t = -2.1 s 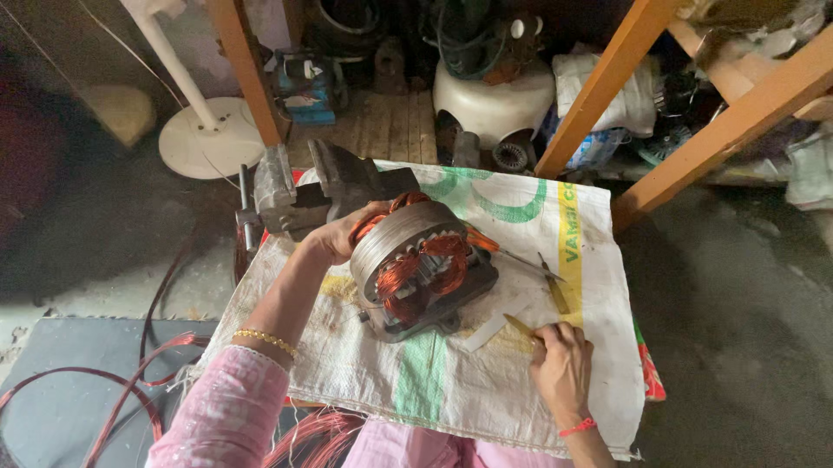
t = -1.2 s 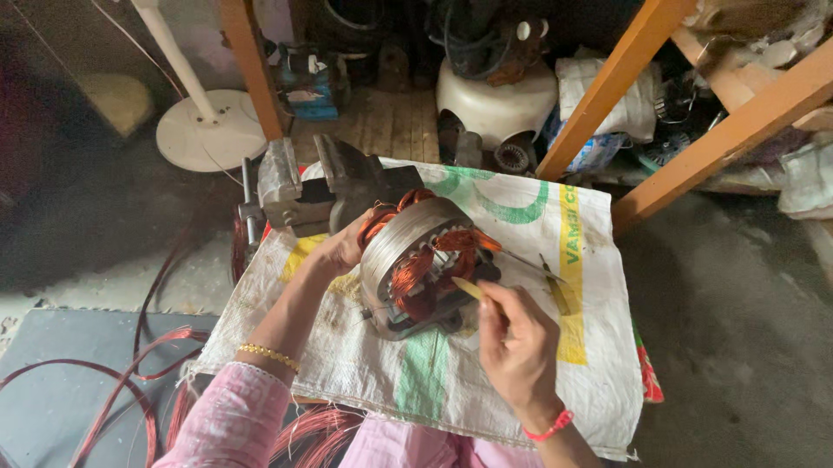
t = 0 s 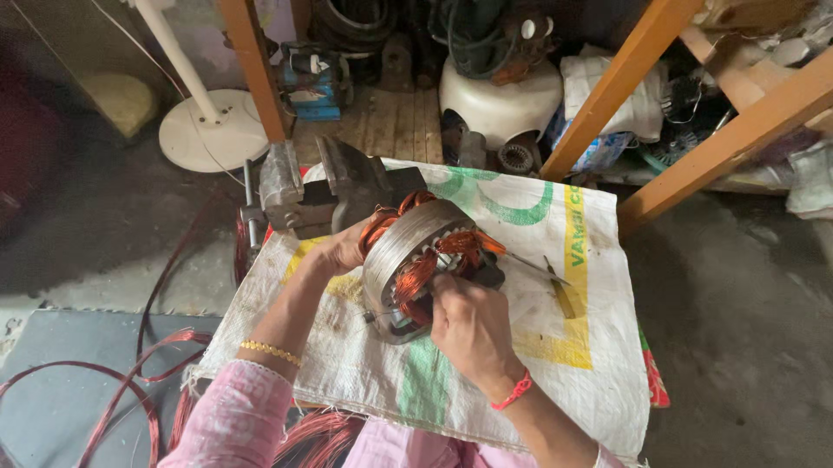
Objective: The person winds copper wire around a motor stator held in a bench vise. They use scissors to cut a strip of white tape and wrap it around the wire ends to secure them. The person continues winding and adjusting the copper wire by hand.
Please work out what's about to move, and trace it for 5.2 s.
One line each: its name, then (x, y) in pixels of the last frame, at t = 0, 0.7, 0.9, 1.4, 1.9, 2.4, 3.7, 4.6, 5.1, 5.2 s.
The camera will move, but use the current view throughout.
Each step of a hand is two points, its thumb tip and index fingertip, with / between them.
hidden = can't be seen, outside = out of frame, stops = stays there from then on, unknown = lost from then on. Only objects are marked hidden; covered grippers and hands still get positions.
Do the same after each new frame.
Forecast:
flat wooden stick: (437, 282) (442, 281) (438, 286) (441, 285) (443, 301) (454, 295) hidden (582, 352) stops
white insulation strip: hidden hidden hidden hidden hidden hidden (498, 334) (448, 266) stops
left hand: (398, 260)/(410, 225) (396, 259)/(406, 225) (398, 260)/(409, 231) (400, 257)/(409, 227) (396, 260)/(403, 219) (390, 263)/(401, 219) (431, 402)/(413, 394) (400, 226)/(399, 216) (399, 224)/(402, 223) (396, 224)/(397, 213)
right hand: (439, 291)/(435, 285) (448, 286)/(443, 281) (444, 289)/(441, 284) (448, 288)/(445, 284) (451, 308)/(444, 293) (462, 301)/(456, 295) (506, 348)/(508, 346) (473, 286)/(452, 266) stops

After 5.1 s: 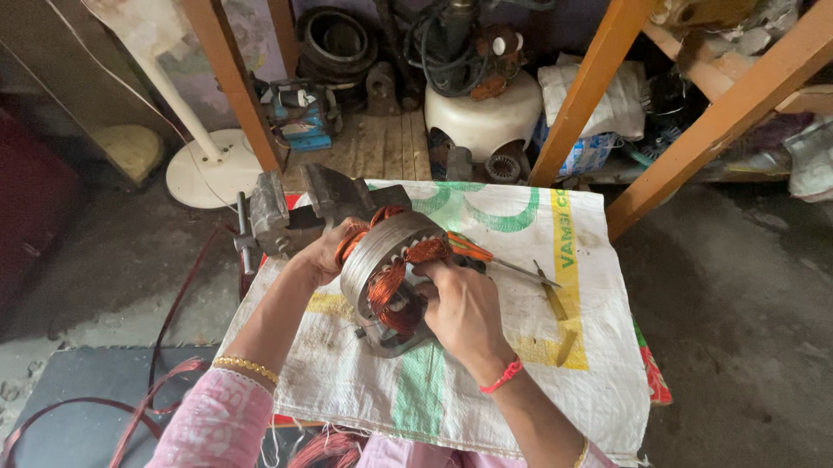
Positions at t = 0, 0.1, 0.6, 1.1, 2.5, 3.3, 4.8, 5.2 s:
white insulation strip: (415, 274) (415, 276) hidden hidden (508, 355) (478, 305) stops
orange-handled scissors: (492, 259) (492, 259) (492, 259) (492, 259) (492, 259) (483, 234) (520, 341) (547, 413)
left hand: (378, 241)/(384, 241) (376, 241)/(379, 232) (376, 274)/(378, 234) (374, 252)/(379, 237) (499, 367)/(498, 374) (462, 335)/(465, 334) stops
right hand: (440, 291)/(418, 272) (438, 292)/(419, 271) (418, 287)/(418, 265) (417, 294)/(422, 277) (515, 372)/(489, 330) (502, 244)/(487, 233) (525, 363)/(520, 326) (570, 439)/(542, 410)

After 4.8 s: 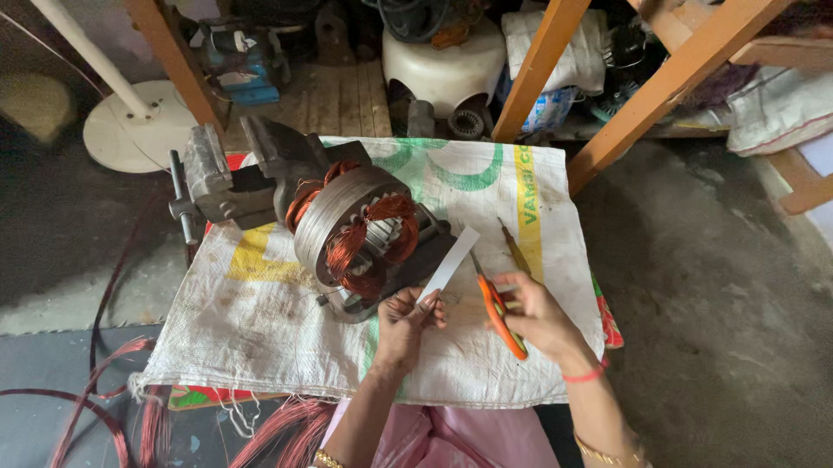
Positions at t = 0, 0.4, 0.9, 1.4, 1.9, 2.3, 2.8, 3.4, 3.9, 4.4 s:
white insulation strip: (448, 265) (452, 262) (445, 251) (477, 259) (485, 265) (493, 265) stops
orange-handled scissors: (491, 296) (518, 364) (519, 351) (510, 333) (503, 329) (499, 324) (495, 322) stops
left hand: (432, 296)/(437, 295) (435, 294)/(439, 294) (438, 280)/(444, 279) (452, 286)/(456, 289) (458, 279)/(462, 290) (462, 281)/(464, 293) (460, 279)/(464, 290) stops
right hand: (496, 318)/(490, 282) (541, 386)/(513, 361) (553, 389)/(507, 359) (542, 376)/(501, 345) (538, 364)/(492, 339) (538, 373)/(489, 326) (517, 357)/(488, 329) (518, 355)/(489, 330) (506, 358)/(487, 339) (491, 358)/(486, 343)

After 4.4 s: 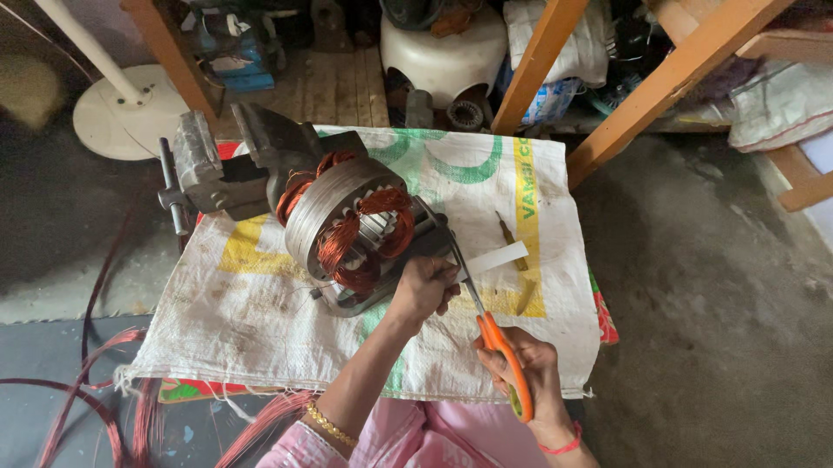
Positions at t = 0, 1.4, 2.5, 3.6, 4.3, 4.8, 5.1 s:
white insulation strip: (492, 260) hidden (454, 273) stops
orange-handled scissors: (488, 322) (477, 280) (497, 344) (483, 338) stops
left hand: (454, 267)/(459, 279) (452, 296)/(457, 289) (453, 278)/(454, 274) (451, 276)/(450, 268) (453, 274)/(454, 274) (449, 270)/(454, 272) (450, 268)/(454, 272)
right hand: (484, 352)/(480, 338) (473, 313)/(498, 273) (492, 397)/(504, 341) (482, 386)/(489, 329) (498, 378)/(494, 343) (485, 386)/(495, 347) (481, 386)/(490, 346)

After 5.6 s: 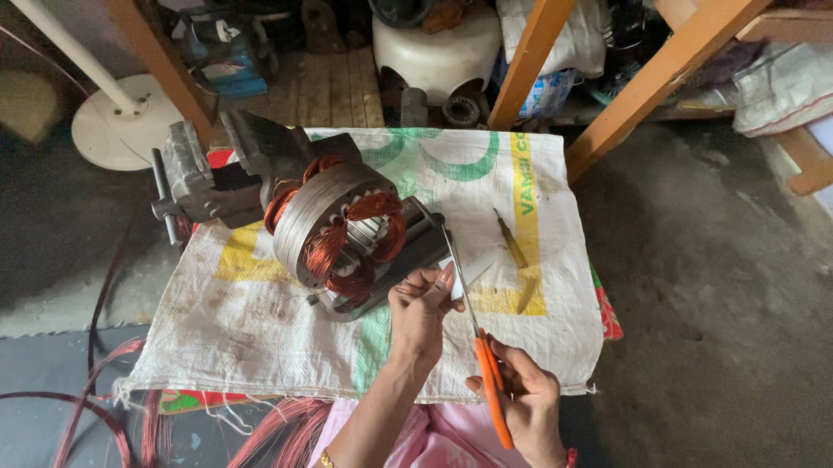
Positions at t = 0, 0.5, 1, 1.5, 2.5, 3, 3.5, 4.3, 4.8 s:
white insulation strip: (453, 279) (454, 282) (460, 285) (446, 285) (422, 324) (405, 353) (391, 338) (378, 253) (369, 248)
orange-handled scissors: (480, 342) (484, 335) (484, 324) (477, 286) (472, 277) stops
left hand: (447, 274)/(451, 276) (451, 277)/(453, 280) (459, 280)/(461, 287) (443, 286)/(445, 284) (420, 387)/(421, 378) (388, 370)/(388, 349) (369, 366)/(376, 333) (296, 309)/(275, 291) (273, 205)/(278, 190)
right hand: (479, 381)/(487, 343) (480, 376)/(488, 336) (482, 364)/(488, 328) (475, 306)/(494, 291) (438, 377)/(427, 373) (415, 379)/(404, 341) (412, 347)/(393, 323) (383, 257)/(386, 258) (367, 254)/(373, 258)

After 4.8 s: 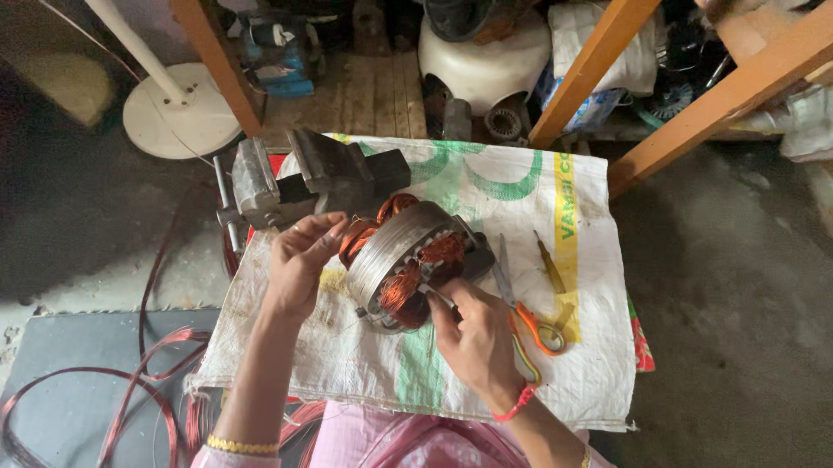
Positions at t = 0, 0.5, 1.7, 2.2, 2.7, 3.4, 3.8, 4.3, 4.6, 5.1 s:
white insulation strip: (433, 291) (432, 289) hidden hidden hidden hidden hidden (444, 293) (437, 306) (441, 310)
left hand: (339, 234)/(342, 218) (365, 255)/(374, 240) (383, 244)/(390, 228) (384, 237)/(387, 226) (383, 237)/(388, 232) (383, 241)/(387, 236) (382, 240)/(388, 232) (378, 232)/(372, 219) (374, 260)/(381, 214) (378, 248)/(381, 219)
right hand: (432, 297)/(436, 300) (433, 295)/(435, 293) (432, 292)/(433, 287) (432, 294)/(432, 281) (427, 290)/(435, 282) (425, 292)/(427, 289) (425, 287)/(425, 286) (447, 294)/(449, 296) (436, 308)/(440, 309) (437, 314)/(442, 323)

